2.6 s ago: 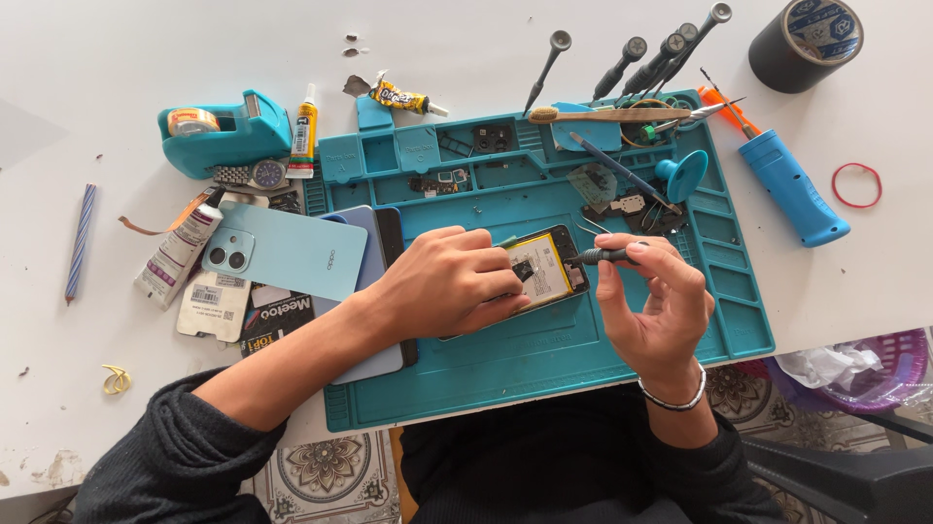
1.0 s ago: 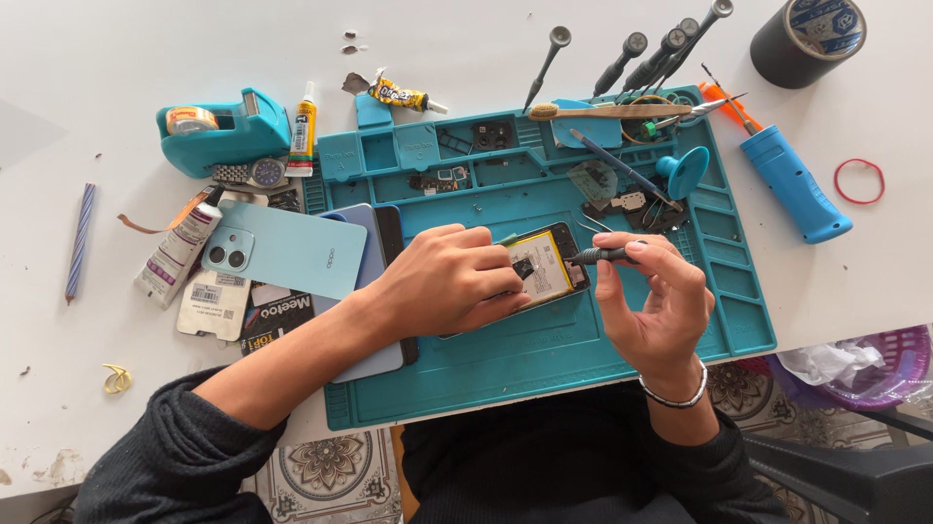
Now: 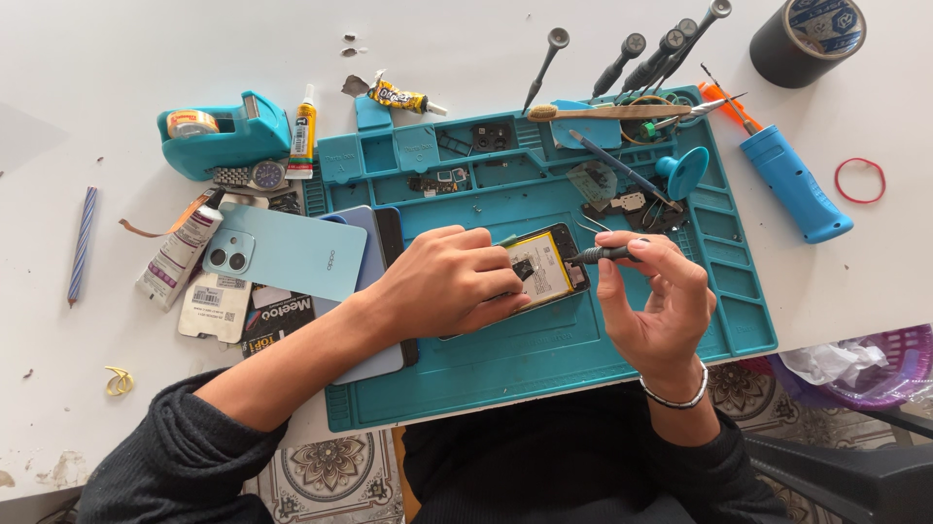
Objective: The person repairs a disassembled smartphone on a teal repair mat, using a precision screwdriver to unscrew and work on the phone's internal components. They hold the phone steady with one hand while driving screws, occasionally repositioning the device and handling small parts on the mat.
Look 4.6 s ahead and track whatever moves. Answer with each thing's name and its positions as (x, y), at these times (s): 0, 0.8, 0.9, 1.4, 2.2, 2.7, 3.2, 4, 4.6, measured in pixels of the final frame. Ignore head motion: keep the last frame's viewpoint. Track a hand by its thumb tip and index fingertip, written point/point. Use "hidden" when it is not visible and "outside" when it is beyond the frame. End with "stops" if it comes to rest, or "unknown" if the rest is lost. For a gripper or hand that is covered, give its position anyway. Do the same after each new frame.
dark gray precision screwdriver: (606, 253) (586, 248) (582, 249) (584, 245) (597, 243) (583, 247) stops
left hand: (526, 304)/(502, 293) (523, 303)/(502, 293) (520, 302)/(499, 293) (522, 300)/(500, 288) (520, 302)/(498, 289) (521, 303)/(499, 294) (524, 300)/(503, 290) (500, 232)/(482, 238) (487, 216)/(476, 225)
right hand: (600, 263)/(638, 241) (586, 264)/(606, 233) (587, 268)/(606, 239) (583, 261)/(608, 229) (589, 254)/(625, 233) (585, 262)/(600, 228) (583, 265)/(607, 238) (579, 272)/(598, 246) (591, 269)/(608, 238)

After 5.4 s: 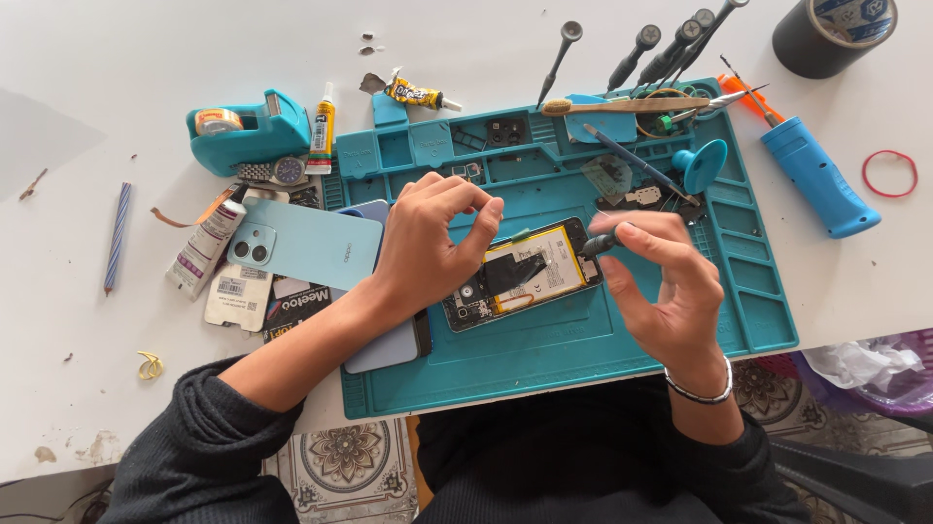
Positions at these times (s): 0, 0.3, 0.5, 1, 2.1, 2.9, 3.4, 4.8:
dark gray precision screwdriver: (602, 242) (608, 237) (610, 240) (617, 242) (644, 243) (553, 186) (540, 198) (549, 199)
left hand: (499, 209)/(487, 220) (499, 211)/(486, 222) (501, 213)/(486, 222) (497, 210)/(487, 220) (506, 185)/(485, 184) (468, 164)/(467, 180) (467, 167)/(469, 189) (476, 174)/(474, 197)
right hand: (600, 262)/(621, 233) (603, 256)/(633, 220) (602, 257)/(633, 221) (608, 256)/(644, 226) (629, 263)/(683, 216) (545, 207)/(591, 183) (539, 218)/(589, 194) (558, 205)/(577, 186)

